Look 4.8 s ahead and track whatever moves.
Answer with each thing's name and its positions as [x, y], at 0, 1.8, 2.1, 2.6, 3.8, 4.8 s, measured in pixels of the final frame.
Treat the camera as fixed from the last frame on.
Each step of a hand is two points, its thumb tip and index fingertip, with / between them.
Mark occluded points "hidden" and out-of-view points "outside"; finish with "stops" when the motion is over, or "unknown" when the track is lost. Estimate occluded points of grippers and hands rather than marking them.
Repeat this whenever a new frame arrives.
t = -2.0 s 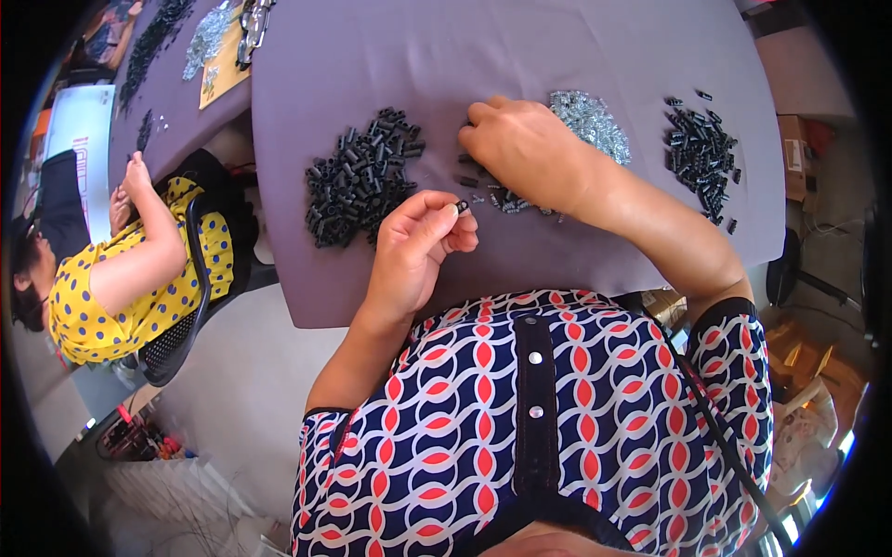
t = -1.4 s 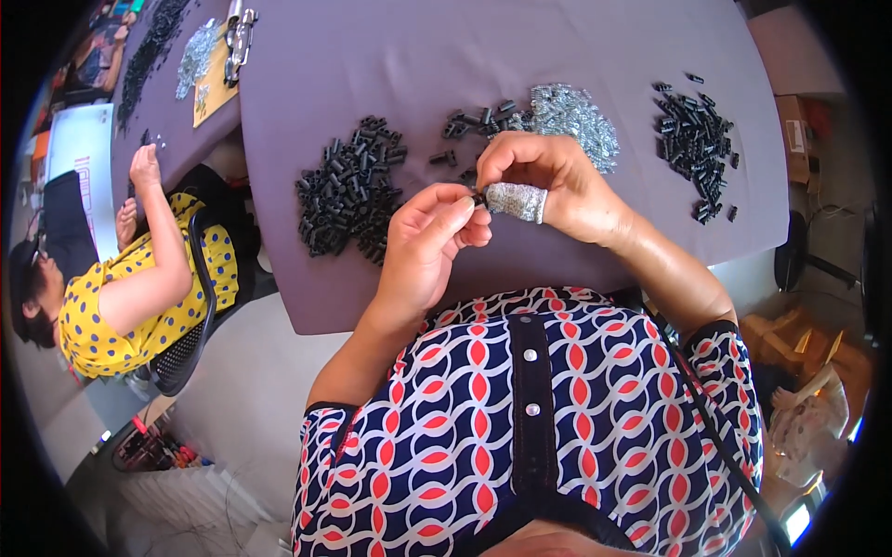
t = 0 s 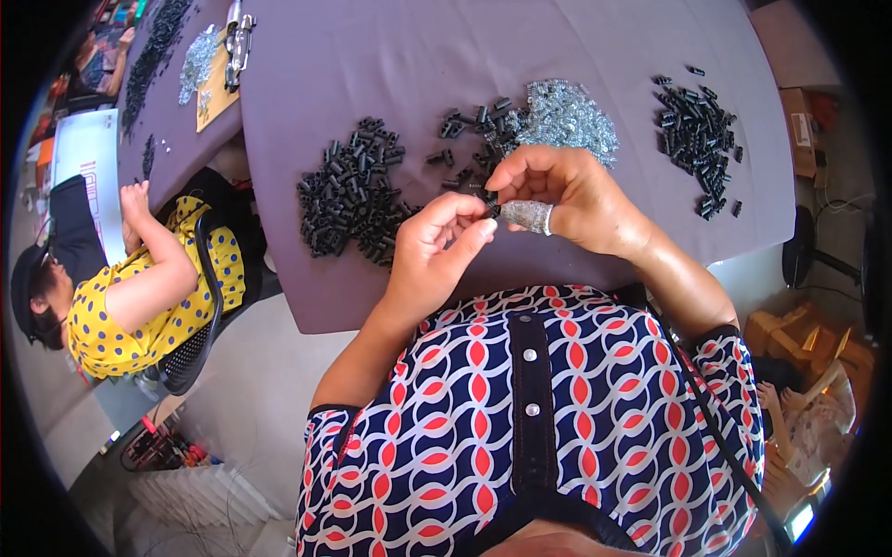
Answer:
black plastic socket shell: [491, 210] [509, 200] [514, 205] [512, 225] hidden hidden
left hand: [488, 228]/[488, 216] [501, 210]/[504, 203] [506, 219]/[515, 210] [493, 223]/[516, 222] [500, 239]/[522, 229] [427, 167]/[427, 155]
right hand: [509, 222]/[496, 195] [512, 220]/[487, 160] [514, 227]/[492, 178] [505, 240]/[489, 193] [508, 251]/[487, 210] [624, 186]/[617, 162]

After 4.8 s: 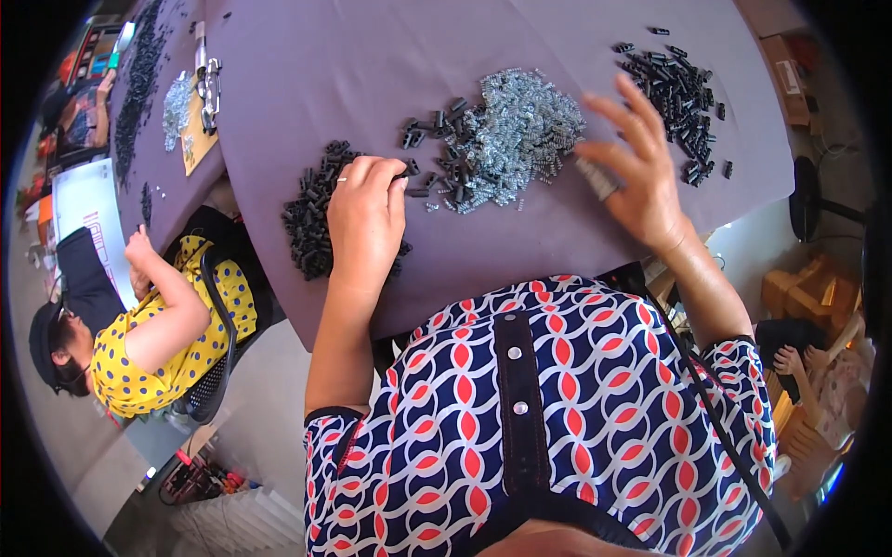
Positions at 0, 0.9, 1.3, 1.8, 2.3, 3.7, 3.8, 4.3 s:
black plastic socket shell: [408, 170] [430, 211] [447, 212] [464, 214] [486, 250] [413, 203] [411, 203] [412, 195]
small silver metal contact: hidden hidden hidden [471, 211] [490, 244] hidden hidden hidden
left hand: [398, 180]/[396, 168] [432, 218]/[436, 198] [444, 218]/[446, 200] [457, 219]/[464, 201] [482, 251]/[489, 238] [400, 211]/[415, 201] [400, 210]/[414, 201] [400, 202]/[413, 194]
right hand: [600, 165]/[587, 141] [585, 185]/[564, 172] [582, 192]/[561, 178] [496, 221]/[489, 200] [499, 254]/[493, 233] [469, 152]/[451, 146] [474, 145]/[452, 136] [457, 163]/[445, 160]

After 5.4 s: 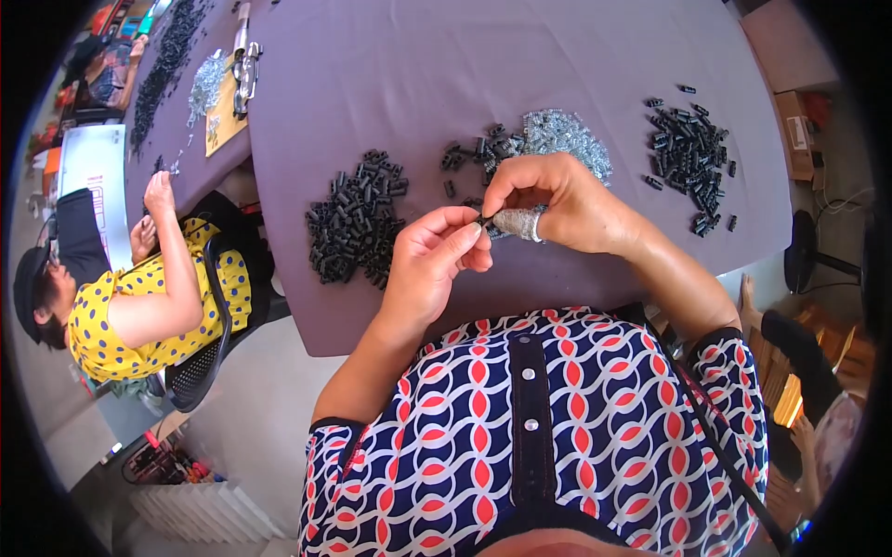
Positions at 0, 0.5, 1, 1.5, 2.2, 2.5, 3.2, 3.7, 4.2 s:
black plastic socket shell: [479, 223] [494, 232] [503, 235] [492, 214] [500, 238] [497, 222] [507, 235] [514, 254] hidden
small black plastic insert: [489, 221] [501, 230] [508, 233] hidden hidden hidden hidden hidden hidden
left hand: [467, 225]/[480, 215] [476, 226]/[495, 228] [485, 227]/[503, 224] [482, 220]/[490, 212] [490, 241]/[502, 234] [486, 227]/[491, 215] [489, 232]/[511, 226] [496, 249]/[515, 241] [444, 170]/[440, 140]
right hand: [501, 229]/[491, 214] [522, 231]/[505, 226] [529, 236]/[517, 226] [519, 234]/[499, 188] [528, 246]/[514, 231] [525, 239]/[514, 191] [501, 255]/[498, 213] [509, 268]/[510, 234] [644, 175]/[647, 141]

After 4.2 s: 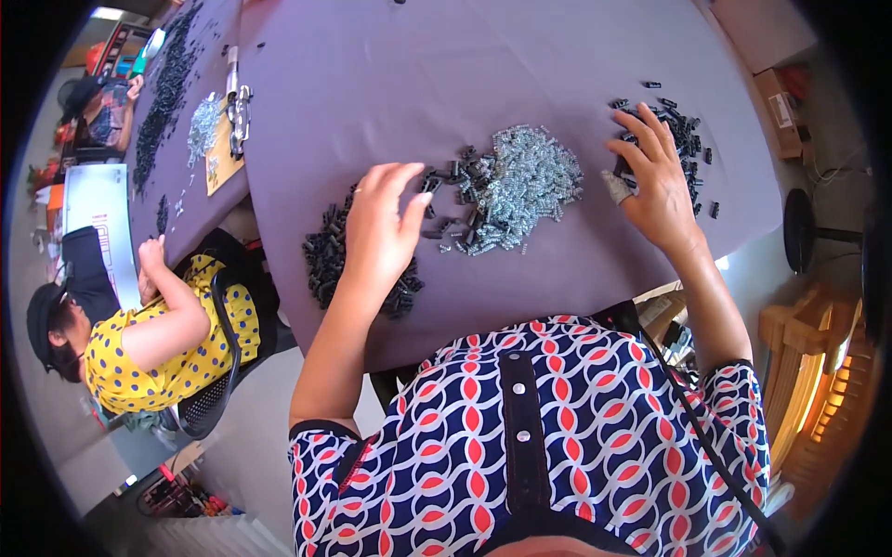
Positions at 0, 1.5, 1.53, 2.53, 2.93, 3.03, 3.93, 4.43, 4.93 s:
black plastic socket shell: hidden [453, 213] [451, 210] [434, 229] [444, 218] [447, 221] [474, 226] [476, 226] [484, 244]
left hand: [421, 194]/[415, 167] [453, 221]/[450, 208] [449, 219]/[445, 206] [424, 233]/[428, 220] [436, 222]/[443, 208] [439, 227]/[449, 213] [468, 234]/[477, 220] [463, 230]/[470, 213] [478, 253]/[481, 237]
right hand: [615, 175]/[613, 141] [556, 265]/[539, 250] [560, 263]/[541, 247] [565, 260]/[543, 246] [555, 261]/[542, 246] [555, 262]/[542, 245] [520, 237]/[505, 222] [497, 245]/[495, 227] [503, 248]/[500, 236]

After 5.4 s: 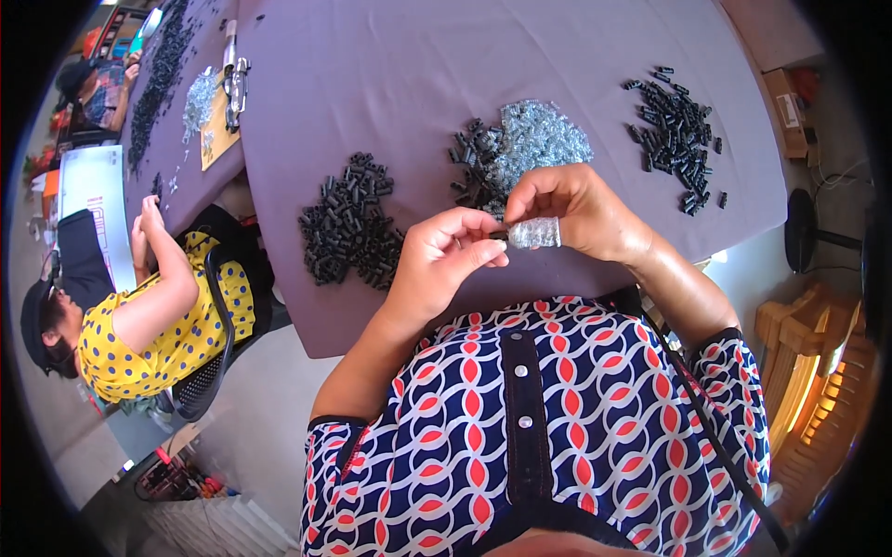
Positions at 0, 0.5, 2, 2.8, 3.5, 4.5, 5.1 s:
black plastic socket shell: [498, 235] [501, 260] [363, 239] [467, 226] [468, 228] [483, 219] [490, 220]
left hand: [494, 243]/[497, 227] [489, 263]/[499, 251] [354, 246]/[361, 236] [454, 229]/[463, 222] [464, 238]/[465, 221] [472, 224]/[481, 216] [465, 219]/[483, 211]
right hand: [518, 235]/[511, 222] [523, 266]/[502, 248] [417, 221]/[403, 214] [492, 224]/[474, 214] [483, 232]/[480, 221] [509, 228]/[482, 174] [490, 242]/[465, 188]

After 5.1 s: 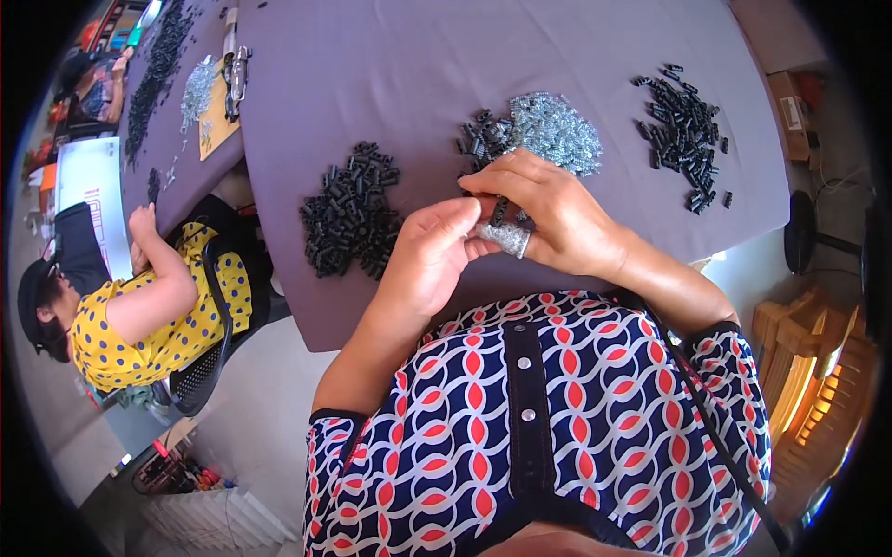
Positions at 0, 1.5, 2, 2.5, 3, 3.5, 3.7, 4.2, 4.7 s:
black plastic socket shell: hidden [473, 185] [427, 199] [415, 199] [417, 209] [422, 214] [440, 212] [477, 203] [485, 206]
left hand: [472, 210]/[490, 203] [466, 194]/[467, 181] [421, 206]/[418, 192] [403, 204]/[411, 196] [406, 213]/[413, 198] [414, 217]/[423, 204] [427, 213]/[439, 203] [467, 209]/[473, 192] [470, 212]/[481, 198]
right hand: [497, 234]/[473, 178] [596, 198]/[576, 176] [507, 180]/[478, 167] [496, 229]/[485, 215] [506, 220]/[486, 212] [510, 228]/[490, 219] [511, 214]/[489, 200] [498, 209]/[492, 198] [505, 216]/[501, 197]

